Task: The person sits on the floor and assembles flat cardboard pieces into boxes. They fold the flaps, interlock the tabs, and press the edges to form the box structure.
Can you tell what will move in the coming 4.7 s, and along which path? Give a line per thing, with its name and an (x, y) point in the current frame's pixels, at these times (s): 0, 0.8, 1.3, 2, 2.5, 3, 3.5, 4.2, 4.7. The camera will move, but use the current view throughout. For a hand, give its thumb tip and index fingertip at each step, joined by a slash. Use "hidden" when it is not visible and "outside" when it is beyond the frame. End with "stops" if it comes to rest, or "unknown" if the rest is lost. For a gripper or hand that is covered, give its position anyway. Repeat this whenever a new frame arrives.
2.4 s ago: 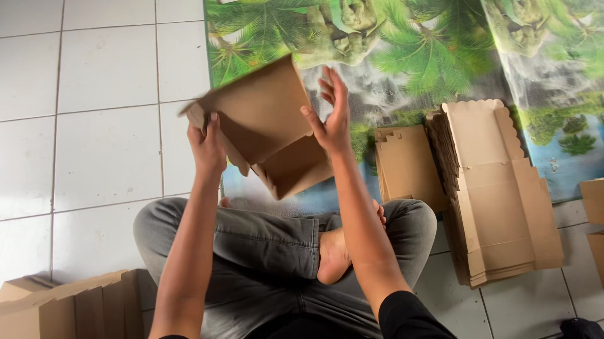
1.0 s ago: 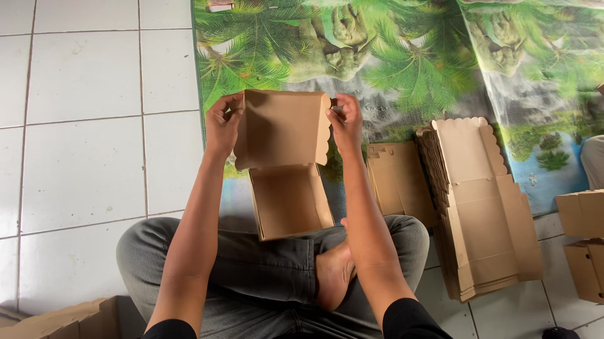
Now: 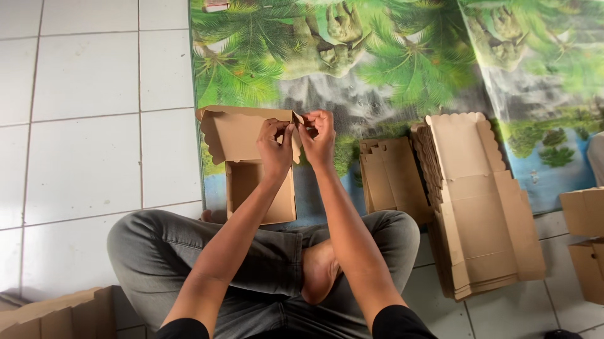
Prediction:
left hand: (290, 124)/(291, 126) (282, 130)/(285, 128) (281, 131)/(281, 131) (285, 133)/(285, 136) (285, 131)/(285, 136) (285, 134)/(285, 138) (294, 134)/(284, 131) (283, 129)/(284, 133) (282, 131)/(283, 136)
right hand: (301, 123)/(310, 113) (290, 125)/(300, 116) (286, 126)/(301, 124) (291, 133)/(297, 129) (291, 131)/(296, 128) (293, 132)/(297, 128) (292, 130)/(297, 125) (290, 127)/(300, 122) (290, 133)/(300, 126)

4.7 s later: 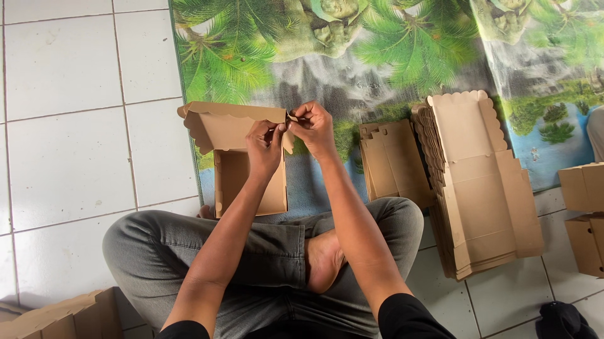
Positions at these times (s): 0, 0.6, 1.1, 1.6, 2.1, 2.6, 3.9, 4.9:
brown cardboard box with scalloped lid: (240, 153) (242, 155) (240, 155) (239, 153) (237, 156) (236, 157) (275, 145) (285, 141)
left hand: (280, 123)/(282, 128) (284, 125)/(284, 128) (285, 124)/(284, 129) (286, 123)/(284, 122) (279, 127)/(279, 142) (280, 128)/(273, 135) (229, 116)/(232, 107) (241, 116)/(242, 119)
right hand: (288, 124)/(299, 116) (291, 122)/(293, 116) (291, 121)/(293, 115) (290, 123)/(292, 120) (278, 132)/(286, 119) (280, 128)/(285, 120) (276, 126)/(279, 128) (254, 122)/(260, 123)

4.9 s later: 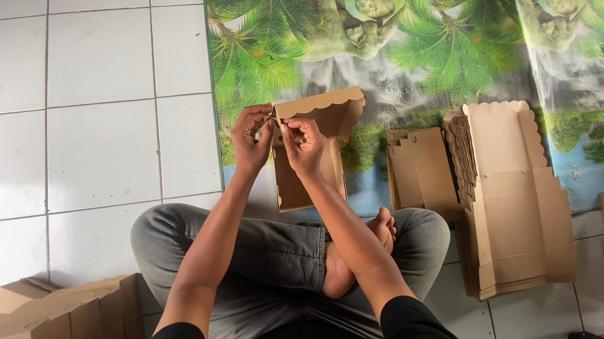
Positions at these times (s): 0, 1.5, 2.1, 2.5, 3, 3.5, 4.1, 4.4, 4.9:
brown cardboard box with scalloped lid: (314, 146) (318, 146) (311, 148) (308, 152) (306, 154) (299, 156) (291, 164) (294, 171) (293, 172)
left hand: (272, 118)/(274, 121) (280, 127)/(280, 112) (272, 128)/(268, 99) (269, 128)/(266, 106) (265, 142)/(268, 140) (258, 142)/(262, 142) (247, 129)/(255, 130) (248, 136)/(254, 124) (271, 159)/(246, 143)
right hand: (285, 125)/(291, 126) (288, 128)/(285, 129) (305, 127)/(298, 128) (354, 118)/(368, 90) (344, 140)/(348, 130) (330, 136)/(335, 131) (334, 142)/(333, 128) (348, 124)/(337, 124) (331, 151)/(337, 146)

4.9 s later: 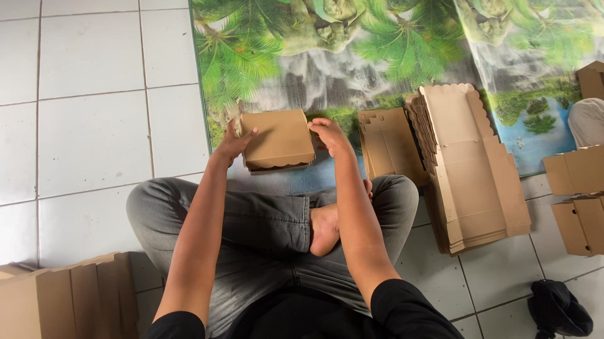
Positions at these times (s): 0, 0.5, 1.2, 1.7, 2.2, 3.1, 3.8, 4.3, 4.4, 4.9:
brown cardboard box with scalloped lid: (277, 139) (275, 117) (272, 118) (266, 117) outside outside hidden hidden hidden hidden
left hand: (257, 129)/(233, 120) (251, 130)/(241, 136) (250, 136)/(238, 138) (243, 135)/(245, 133) outside outside (260, 189)/(253, 169) (278, 178)/(271, 163) (277, 177)/(272, 162) (270, 164)/(266, 148)
right hand: (310, 124)/(315, 121) (301, 127)/(314, 126) (297, 130)/(306, 130) (301, 130)/(301, 130) (97, 184)/(80, 197) (168, 148)/(162, 149) (367, 103)/(385, 96) (354, 132)/(389, 116) (357, 134)/(392, 121) (367, 122)/(379, 121)

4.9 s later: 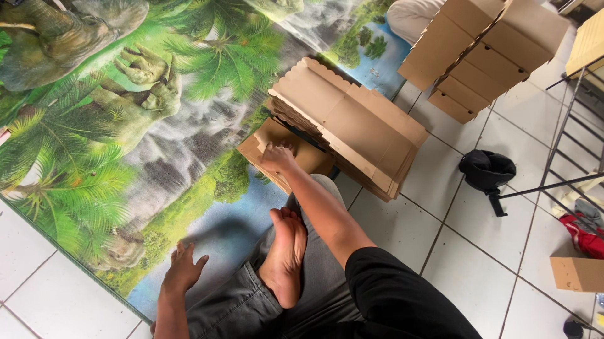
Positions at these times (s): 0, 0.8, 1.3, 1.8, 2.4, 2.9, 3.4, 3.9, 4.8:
small flat cardboard box blank: (283, 153) (231, 162) (162, 264) (133, 254) (122, 256) (154, 264) (170, 259) (163, 271) (169, 260)
left hand: (206, 256)/(192, 244) (183, 239)/(154, 230) (154, 235)/(168, 225) (144, 247)/(143, 242) (156, 246)/(170, 241) (105, 274)/(116, 292) (205, 256)/(173, 241) (201, 262)/(167, 245) (204, 256)/(171, 241)
right hand: (257, 154)/(267, 143) (263, 128)/(267, 130) (182, 225)/(194, 189) (176, 245)/(166, 217) (180, 228)/(167, 230) (206, 247)/(203, 254) (173, 294)/(164, 282) outside outside

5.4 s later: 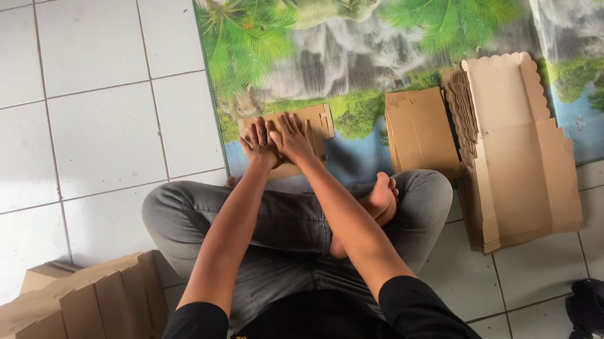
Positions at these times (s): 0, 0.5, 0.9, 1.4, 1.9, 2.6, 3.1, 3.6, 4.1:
left hand: (284, 157)/(267, 124) (268, 154)/(260, 127) (267, 154)/(259, 133) (278, 151)/(258, 129) (295, 127)/(289, 111) (253, 161)/(263, 138) (255, 169)/(270, 145) (258, 162)/(269, 144) (268, 147)/(262, 140)
right hand: (273, 133)/(279, 116) (276, 126)/(290, 111) (256, 128)/(254, 120) (305, 124)/(311, 109) (309, 126)/(314, 108) (333, 157)/(310, 133) (328, 151)/(311, 133) (329, 150)/(314, 135) (321, 129)/(326, 135)

